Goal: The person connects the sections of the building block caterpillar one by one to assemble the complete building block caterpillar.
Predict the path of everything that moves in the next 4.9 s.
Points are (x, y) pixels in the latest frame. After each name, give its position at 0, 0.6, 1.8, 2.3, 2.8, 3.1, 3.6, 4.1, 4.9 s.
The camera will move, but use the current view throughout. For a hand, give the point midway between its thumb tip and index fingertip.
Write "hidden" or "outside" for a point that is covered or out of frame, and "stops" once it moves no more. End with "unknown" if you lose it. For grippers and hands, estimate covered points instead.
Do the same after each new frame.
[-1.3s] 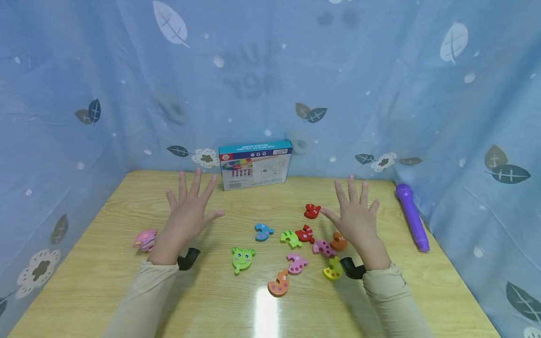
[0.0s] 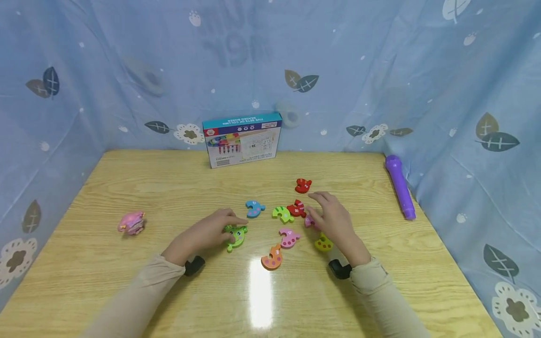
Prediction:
red number 2 block: (303, 186) (303, 186) (271, 197) (234, 247) (227, 256) stops
right hand: (310, 202) (324, 194) (270, 199) (233, 248) (225, 258) (225, 259) (225, 260) (228, 263) (235, 256)

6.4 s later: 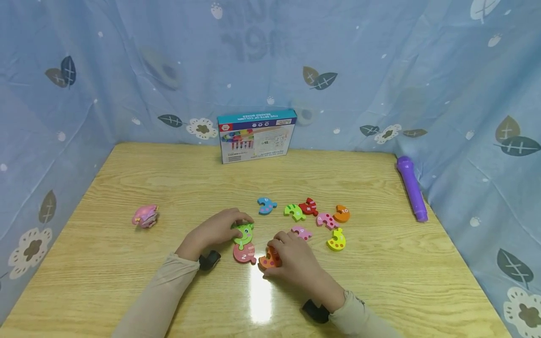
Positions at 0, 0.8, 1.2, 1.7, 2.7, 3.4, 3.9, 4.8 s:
orange dotted number 3 block: (270, 260) (255, 263) stops
pink dotted number 4 block: (302, 233) (302, 233) (302, 233) (300, 238) (270, 242) (265, 249) stops
right hand: (267, 263) (254, 267) (267, 255) (294, 243) (266, 244) (260, 248) (273, 234) (282, 199)

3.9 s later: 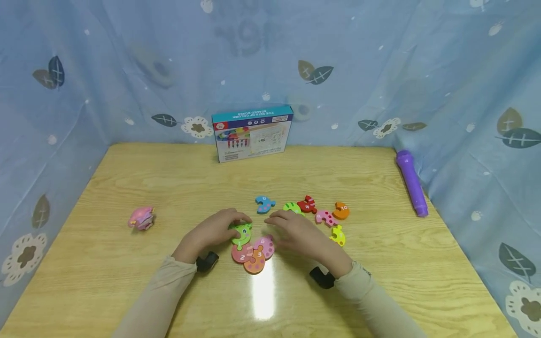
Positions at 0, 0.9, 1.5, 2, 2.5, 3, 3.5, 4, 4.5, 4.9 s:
green striped number 5 block: (292, 207) (292, 207) (292, 207) (295, 212) (279, 227) (274, 235) stops
right hand: (271, 234) (280, 198) (278, 199) (292, 212) (278, 229) (272, 241) (272, 240) (276, 208) (264, 199) (260, 210)

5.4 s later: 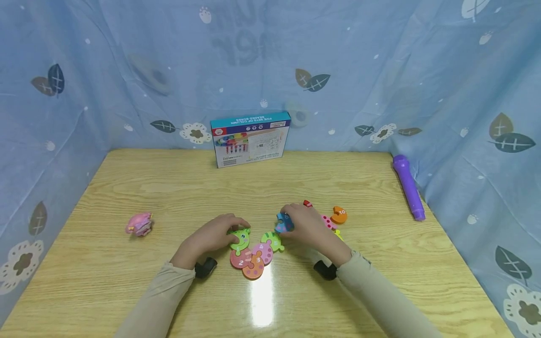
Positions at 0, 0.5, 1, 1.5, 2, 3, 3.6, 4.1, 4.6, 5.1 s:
blue number 6 block: (284, 223) (286, 247) stops
yellow dotted number 7 block: (338, 239) (338, 239) (338, 239) (337, 240) (336, 241) (333, 242) (309, 254) (299, 259) stops
right hand: (281, 227) (284, 252) (283, 256) (314, 232) (342, 236) (329, 245) (305, 258) (295, 262) (298, 258) (318, 224)

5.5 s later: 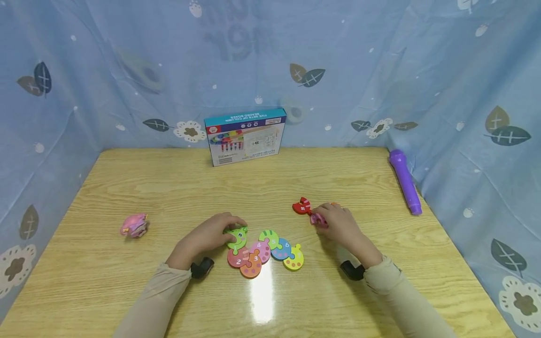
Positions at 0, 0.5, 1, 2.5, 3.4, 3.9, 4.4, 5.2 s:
red striped number 8 block: (302, 207) (301, 207) (300, 206) (302, 246) stops
pink red-dotted number 9 block: (319, 220) (319, 220) (319, 220) (319, 220) (323, 221) (318, 222) (307, 231) (307, 233)
right hand: (316, 223) (304, 213) (298, 209) (300, 249) (318, 223) (315, 224) (307, 233) (306, 236)

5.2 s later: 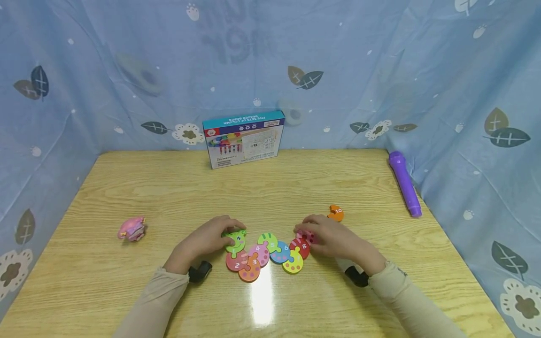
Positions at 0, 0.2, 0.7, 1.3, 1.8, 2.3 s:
orange number 10 tail block: (336, 213) (336, 213) (335, 213) (335, 216) (326, 231) (321, 242)
right hand: (305, 238) (311, 226) (329, 212) (332, 217) (323, 236) (319, 249)

